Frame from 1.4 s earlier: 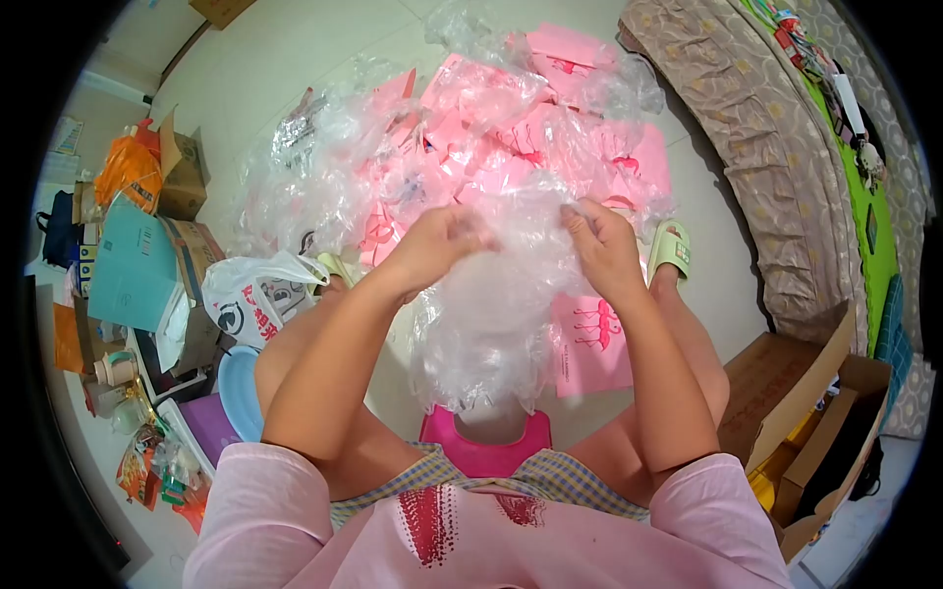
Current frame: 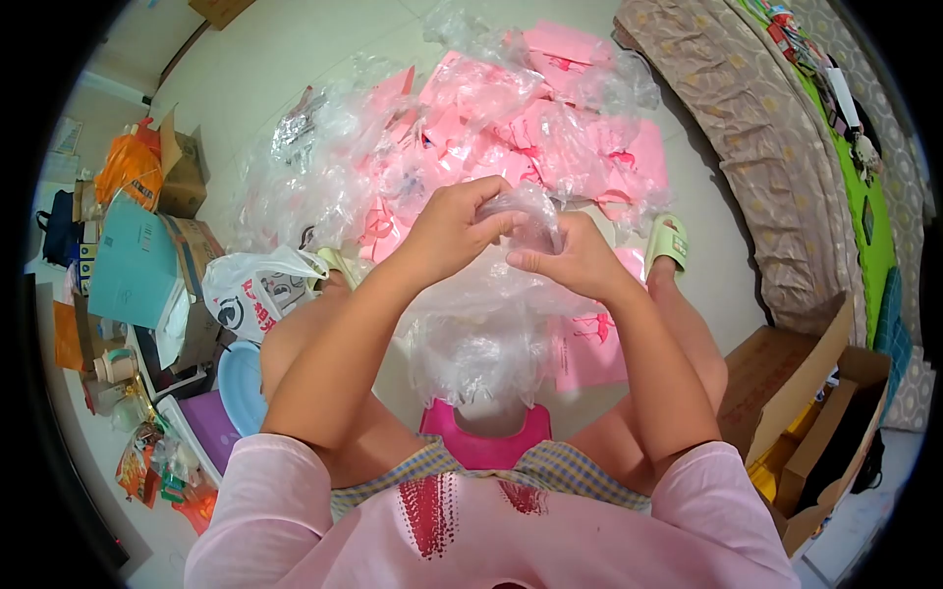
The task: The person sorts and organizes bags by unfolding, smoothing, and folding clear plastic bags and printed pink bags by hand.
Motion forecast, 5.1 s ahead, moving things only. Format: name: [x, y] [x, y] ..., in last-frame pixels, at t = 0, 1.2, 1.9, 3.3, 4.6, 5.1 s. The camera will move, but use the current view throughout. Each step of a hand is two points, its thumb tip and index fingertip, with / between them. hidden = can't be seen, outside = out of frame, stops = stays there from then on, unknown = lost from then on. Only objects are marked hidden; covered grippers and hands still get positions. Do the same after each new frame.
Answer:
large clear plastic bag: [501, 265] [505, 290] [508, 282] [496, 242] [510, 260] [500, 267]
left hand: [519, 221]/[517, 200] [506, 264]/[493, 253] [513, 217]/[504, 218] [437, 146]/[439, 167] [506, 210]/[502, 194] [506, 201]/[504, 200]
right hand: [515, 249]/[520, 237] [534, 215]/[550, 219] [550, 205]/[557, 216] [549, 205]/[552, 218] [532, 233]/[541, 226] [524, 251]/[536, 236]

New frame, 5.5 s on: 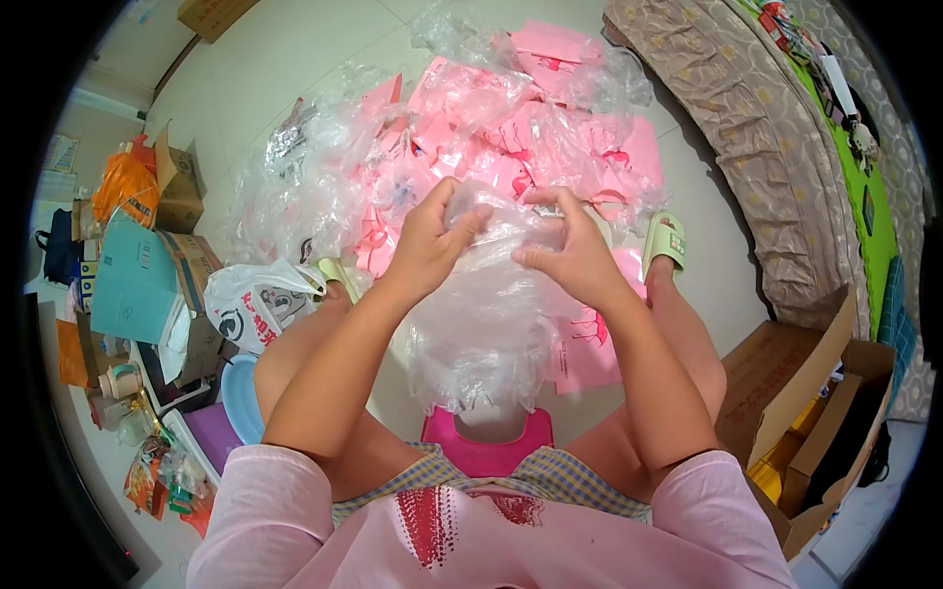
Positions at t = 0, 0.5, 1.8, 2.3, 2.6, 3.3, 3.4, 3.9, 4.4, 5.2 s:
large clear plastic bag: [494, 272] [496, 281] [507, 215] [510, 257] [497, 251] [501, 254] [506, 247] [503, 250] [500, 266] [501, 286]
left hand: [484, 200]/[476, 215] [502, 232]/[505, 190] [490, 221]/[473, 206] [503, 224]/[503, 220] [461, 184]/[463, 191] [450, 167]/[447, 194] [466, 185]/[462, 206] [463, 192]/[446, 210] [481, 248]/[481, 208] [486, 211]/[484, 215]
right hand: [522, 225]/[539, 212] [516, 248]/[529, 240] [551, 193]/[582, 169] [502, 242]/[510, 223] [519, 215]/[531, 236] [520, 240]/[532, 237] [525, 235]/[539, 231] [520, 265]/[533, 231] [521, 259]/[527, 233] [505, 262]/[529, 283]

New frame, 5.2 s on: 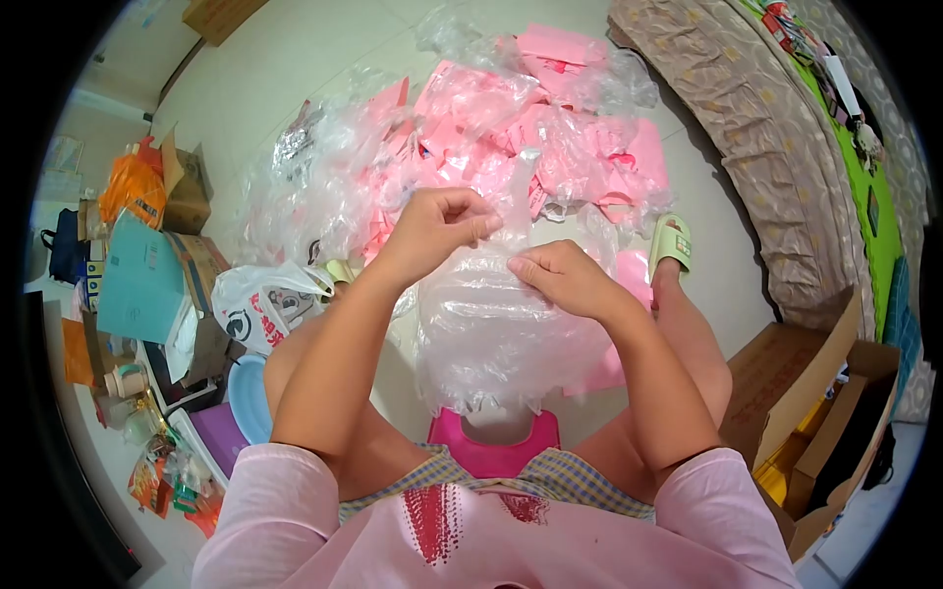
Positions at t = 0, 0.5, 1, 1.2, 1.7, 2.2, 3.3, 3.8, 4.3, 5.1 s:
large clear plastic bag: [508, 287] [516, 218] [527, 213] [510, 215] [521, 201] [524, 188] [492, 184] [476, 211] [454, 404] [484, 349]
left hand: [493, 213]/[491, 217] [456, 169]/[444, 179] [468, 199]/[446, 196] [466, 194]/[463, 196] [464, 182]/[462, 191] [446, 166]/[447, 183] [407, 154]/[402, 184] [360, 177]/[355, 179] [410, 366]/[431, 331] [441, 346]/[423, 320]
right hand: [512, 264]/[536, 284] [556, 206]/[554, 220] [585, 188]/[569, 194] [561, 200]/[554, 212] [606, 171]/[586, 179] [588, 184]/[572, 200] [567, 214]/[564, 224] [610, 213]/[606, 227] [523, 364]/[545, 301] [533, 328]/[542, 315]

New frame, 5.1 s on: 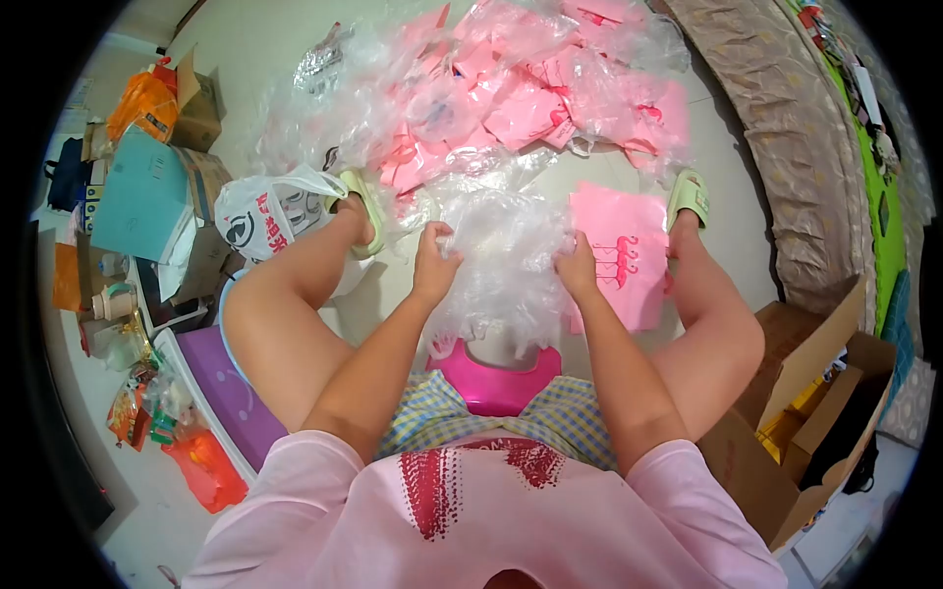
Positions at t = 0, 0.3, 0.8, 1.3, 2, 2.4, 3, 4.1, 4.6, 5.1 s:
large clear plastic bag: [504, 262] [501, 263] [502, 249] [495, 247] [496, 249] [497, 249] [503, 237] [500, 263] stops
small clear plastic bag: [464, 180] [464, 180] [464, 180] [464, 180] [464, 180] [464, 180] [464, 180] [490, 172] [515, 198] [519, 171]
left hand: [460, 252]/[445, 222] [456, 260]/[455, 239] [465, 240]/[471, 219] [485, 271]/[500, 227] [457, 273]/[472, 218] [465, 265]/[433, 245] [458, 250]/[472, 213] [502, 169]/[510, 155] [532, 146]/[531, 143] [500, 106]/[498, 128]
right hand: [555, 247]/[565, 236] [540, 252]/[545, 253] [549, 238]/[560, 220] [500, 262]/[501, 217] [535, 272]/[536, 216] [531, 269]/[528, 222] [543, 264]/[538, 223] [502, 170]/[514, 142] [560, 175]/[548, 182] [583, 137]/[582, 149]

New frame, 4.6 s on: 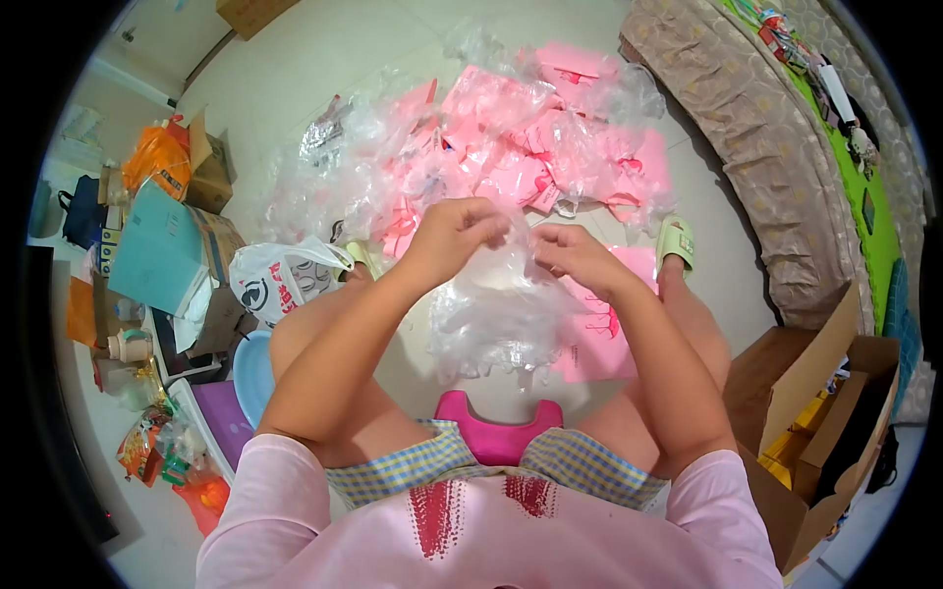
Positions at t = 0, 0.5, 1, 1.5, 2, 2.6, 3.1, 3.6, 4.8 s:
small clear plastic bag: [504, 265] [508, 237] [511, 232] [499, 307] [499, 316] [494, 335] stops
pink flamingo bag: [449, 224] [449, 224] [449, 224] [449, 224] [449, 224] [449, 224] [458, 190] [507, 228] [532, 221]
left hand: [503, 225]/[504, 222] [478, 188]/[478, 207] [466, 188]/[458, 190] [472, 303]/[462, 267] [479, 323]/[494, 283] [455, 232]/[449, 225] [436, 185]/[450, 190] [508, 231]/[506, 213] [443, 226]/[448, 215]
right hand: [531, 248]/[522, 253] [552, 209]/[553, 219] [559, 206]/[555, 210] [529, 291]/[533, 287] [517, 311]/[504, 273] [488, 242]/[497, 227] [467, 186]/[476, 183] [527, 274]/[522, 280] [628, 209]/[620, 213]

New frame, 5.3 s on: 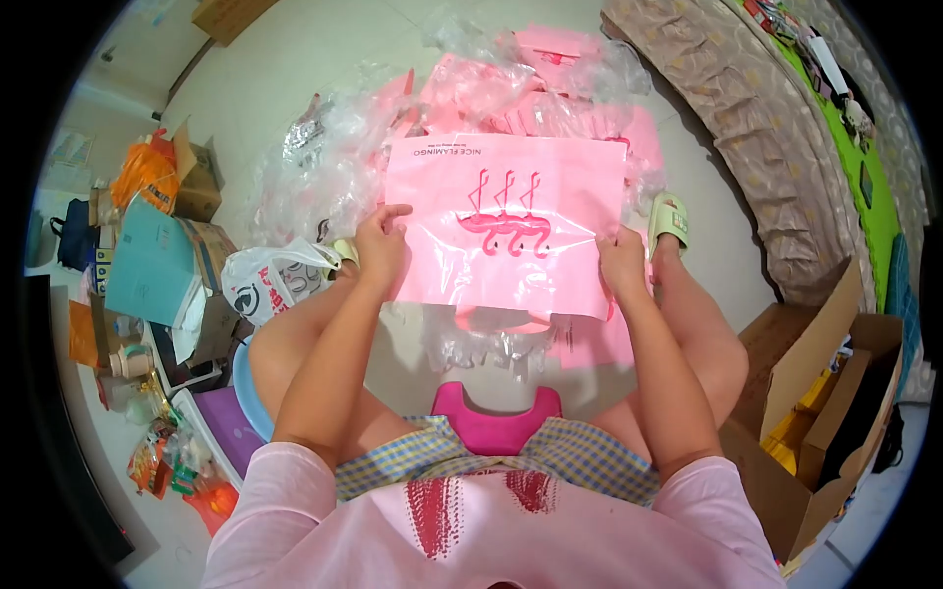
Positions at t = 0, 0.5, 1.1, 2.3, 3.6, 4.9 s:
pink flamingo bag: [504, 224] [529, 291] [621, 301] [619, 289] [603, 285] [603, 285]
pink flamingo bag: [495, 164] [495, 164] [495, 164] [495, 164] [495, 164] [493, 185]
left hand: [402, 227]/[409, 210] [455, 239]/[475, 230] [566, 342]/[573, 331] [585, 255]/[583, 253] [538, 275]/[537, 264] [522, 219]/[524, 219]
right hand: [599, 232]/[602, 233] [591, 324]/[590, 318] [669, 279]/[665, 275] [653, 259]/[653, 256] [535, 255]/[534, 257] [525, 187]/[525, 185]

